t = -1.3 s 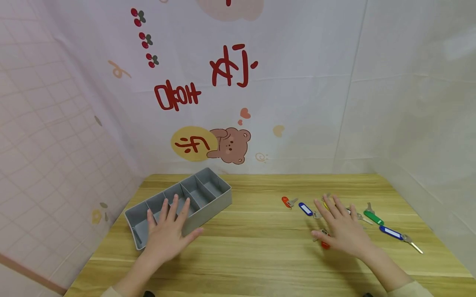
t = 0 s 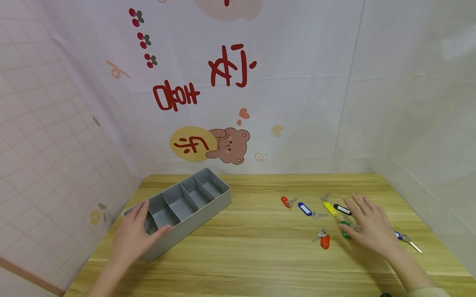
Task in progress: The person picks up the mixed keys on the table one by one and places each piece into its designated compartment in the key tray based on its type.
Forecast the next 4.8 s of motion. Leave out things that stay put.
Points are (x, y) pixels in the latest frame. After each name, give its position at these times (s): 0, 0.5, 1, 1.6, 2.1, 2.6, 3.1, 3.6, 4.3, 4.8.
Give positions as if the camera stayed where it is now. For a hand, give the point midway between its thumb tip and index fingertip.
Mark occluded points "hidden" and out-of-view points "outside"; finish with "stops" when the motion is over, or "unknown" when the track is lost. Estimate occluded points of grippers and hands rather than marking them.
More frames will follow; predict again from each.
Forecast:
gray five-compartment tray: (178, 212) (178, 212) (178, 212) (178, 212) (178, 212) (186, 213) (199, 215) (209, 216) (222, 217) (228, 217)
left hand: (157, 215) (145, 217) (134, 218) (128, 223) (130, 225) (136, 224) (148, 222) (159, 219) (173, 215) (179, 214)
right hand: (344, 213) (354, 211) (362, 212) (371, 209) (376, 211) (385, 215) (391, 219) (399, 224) (402, 232) (403, 236)

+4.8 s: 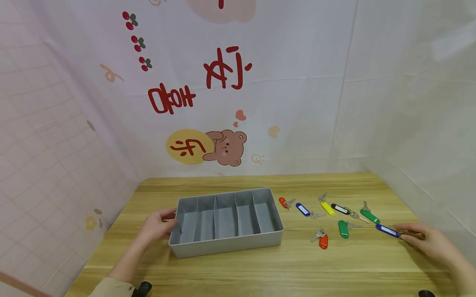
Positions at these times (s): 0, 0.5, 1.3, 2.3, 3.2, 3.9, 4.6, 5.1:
key with blue tag: (390, 232) (390, 232) (391, 232) (390, 228) (381, 224) (358, 211) (330, 205) (313, 204)
left hand: (176, 217) (179, 217) (182, 216) (184, 216) (185, 213) stops
right hand: (400, 235) (401, 236) (401, 237) (398, 228) (389, 218) (364, 205) (334, 196) (316, 196)

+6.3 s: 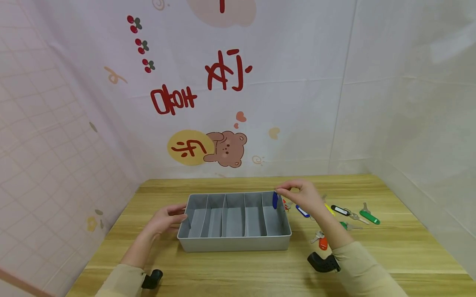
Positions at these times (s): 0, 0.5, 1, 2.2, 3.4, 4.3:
key with blue tag: (275, 200) (254, 204) (237, 210) (212, 211) (195, 207) (197, 211)
right hand: (277, 192) (255, 197) (236, 202) (209, 202) (193, 199) (195, 203)

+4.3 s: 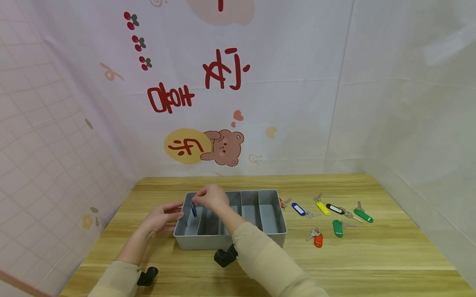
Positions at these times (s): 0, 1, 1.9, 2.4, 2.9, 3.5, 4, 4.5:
key with blue tag: (194, 210) (193, 221) stops
right hand: (193, 202) (197, 197) (211, 199) (225, 201) (244, 200) (270, 199) (285, 200) (296, 202)

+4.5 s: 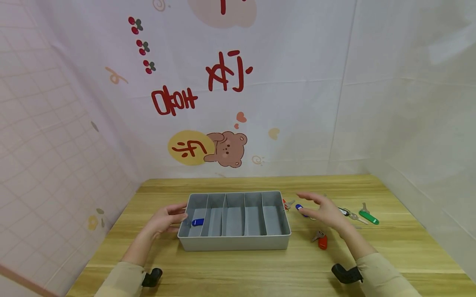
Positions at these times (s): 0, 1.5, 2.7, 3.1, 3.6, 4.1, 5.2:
right hand: (299, 203) (310, 213) (310, 216) (311, 213) (312, 210) (314, 206) (313, 198)

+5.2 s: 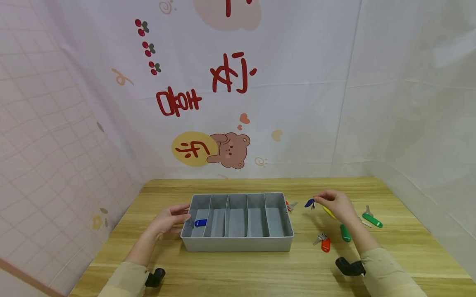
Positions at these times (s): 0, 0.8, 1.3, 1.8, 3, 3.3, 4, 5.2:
key with blue tag: (310, 203) (304, 196) (297, 194) (286, 193) (250, 197) (242, 198) (227, 201) (203, 208)
right hand: (316, 199) (309, 193) (302, 191) (291, 190) (254, 193) (245, 194) (229, 196) (203, 202)

